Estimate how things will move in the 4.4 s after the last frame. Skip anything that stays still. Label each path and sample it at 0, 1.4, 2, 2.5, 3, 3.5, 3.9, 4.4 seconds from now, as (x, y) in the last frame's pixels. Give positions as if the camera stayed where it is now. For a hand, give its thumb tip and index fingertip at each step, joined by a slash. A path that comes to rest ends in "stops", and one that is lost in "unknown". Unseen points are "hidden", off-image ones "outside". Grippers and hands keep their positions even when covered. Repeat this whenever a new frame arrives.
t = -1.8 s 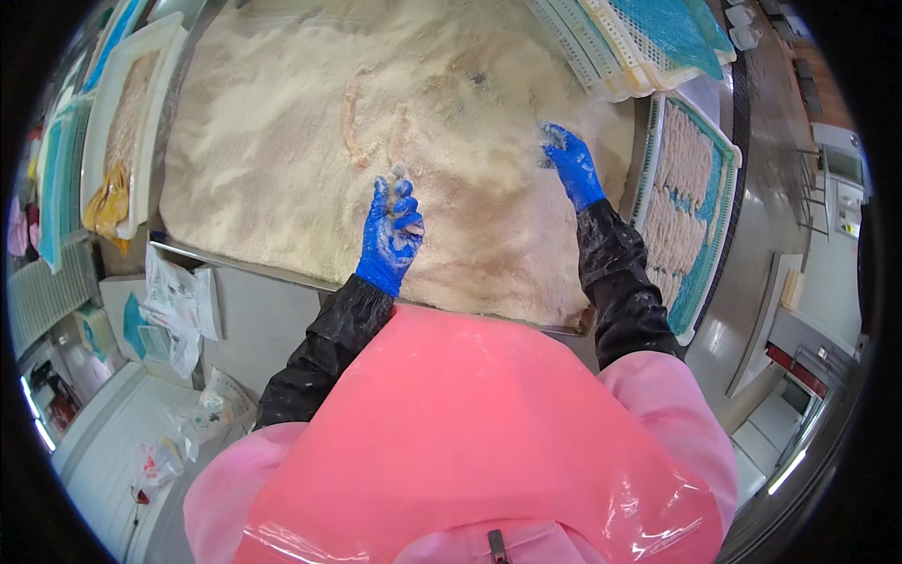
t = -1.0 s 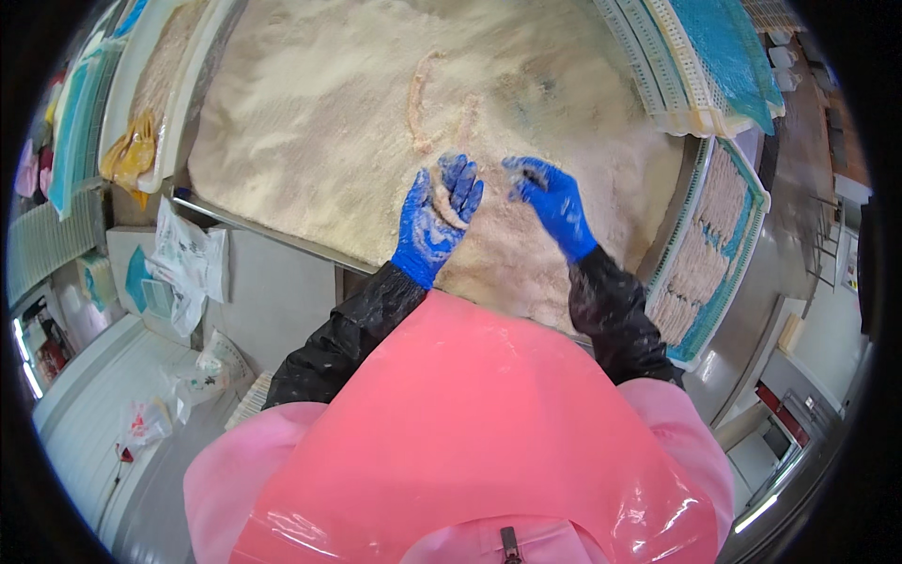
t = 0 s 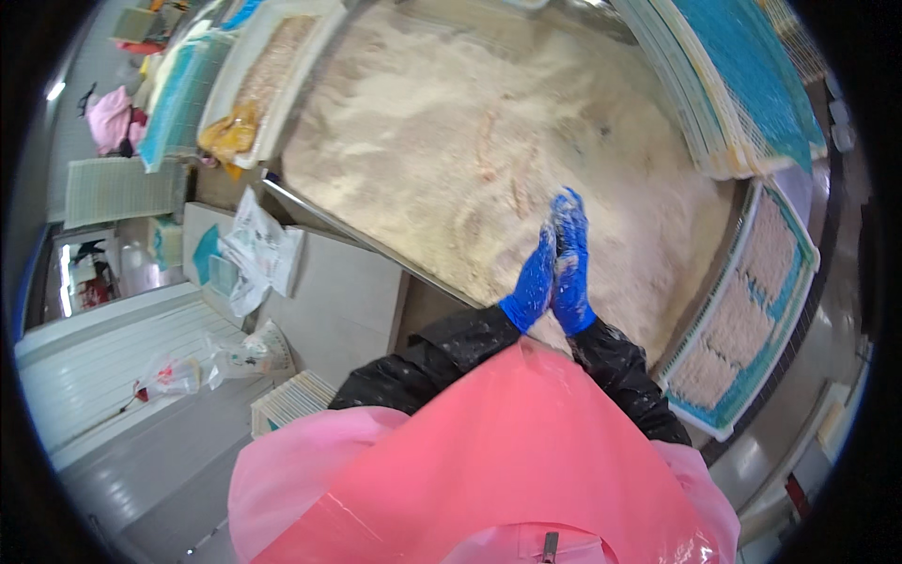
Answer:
breaded meat strip: hidden (382, 194) (454, 201) (597, 292) (694, 368) (741, 412) hidden hidden
left hand: (556, 236)/(560, 211) (386, 194)/(394, 175) (443, 175)/(451, 157) (633, 278)/(637, 238) (714, 369)/(724, 326) (724, 362)/(723, 344) (630, 323)/(623, 288) (497, 263)/(487, 236)
right hand: (558, 251)/(565, 200) (385, 54)/(387, 49) (483, 226)/(483, 209) (646, 305)/(660, 252) (721, 388)/(729, 337) (739, 395)/(745, 373) (738, 386)/(740, 366) (561, 252)/(566, 232)

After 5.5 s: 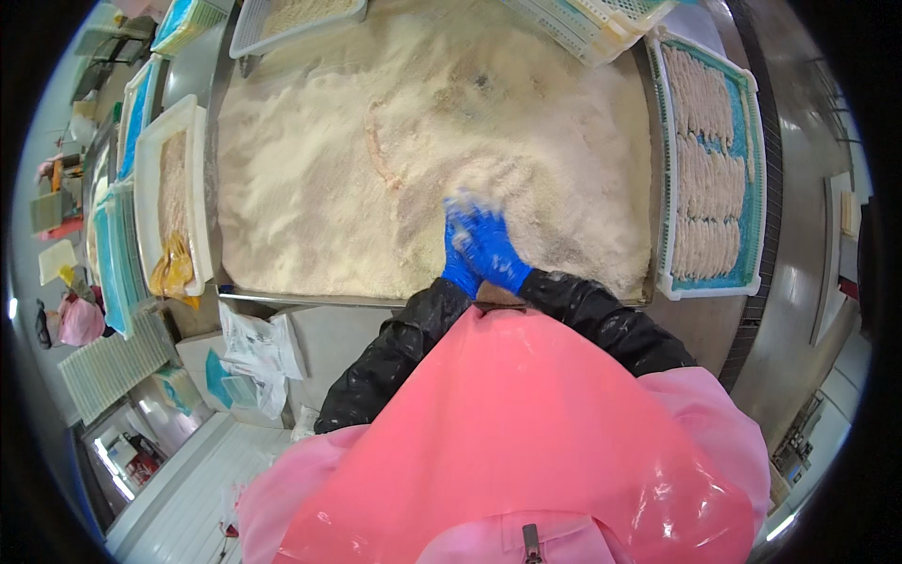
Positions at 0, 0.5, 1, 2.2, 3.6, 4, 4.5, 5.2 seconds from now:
short breaded meat strip: hidden (513, 211) (729, 182) hidden hidden hidden hidden (735, 185)
long curved breaded meat strip: (376, 152) (376, 152) (376, 152) (376, 152) (389, 195) (415, 204) (447, 215) (769, 121)
left hand: (444, 221)/(466, 200) (472, 214)/(506, 208) (476, 203)/(507, 216) (485, 220)/(494, 225) (378, 206)/(381, 193) (423, 222)/(442, 210) (425, 227)/(459, 217) (449, 196)/(475, 204)
right hand: (461, 236)/(455, 202) (511, 219)/(507, 204) (735, 174)/(722, 169) (526, 154)/(525, 136) (408, 206)/(402, 175) (423, 238)/(414, 207) (460, 230)/(461, 216) (765, 117)/(758, 118)

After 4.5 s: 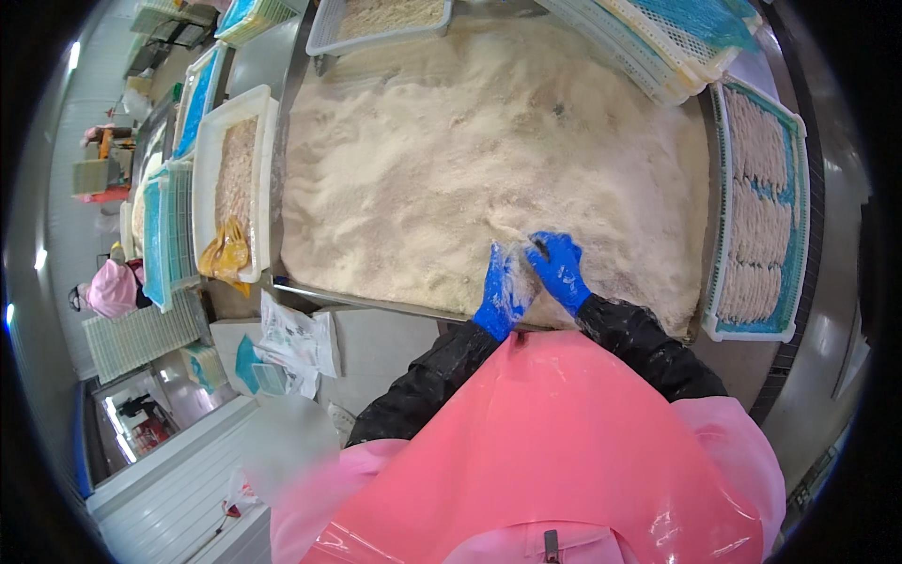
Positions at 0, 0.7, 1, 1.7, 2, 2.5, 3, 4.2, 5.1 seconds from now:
long curved breaded meat strip: (519, 237) (817, 173) (794, 148) (793, 155) hidden hidden hidden hidden hidden
left hand: (494, 246)/(528, 240) (519, 218)/(543, 229) (514, 218)/(534, 233) (517, 216)/(534, 227) (550, 234)/(542, 219) (478, 234)/(481, 209) (421, 215)/(450, 212) (351, 11)/(362, 9) outside
right hand: (529, 253)/(529, 240) (814, 169)/(807, 168) (795, 167)/(798, 160) (798, 213)/(800, 207) (752, 211)/(753, 207) (495, 262)/(471, 223) (399, 242)/(397, 200) outside outside

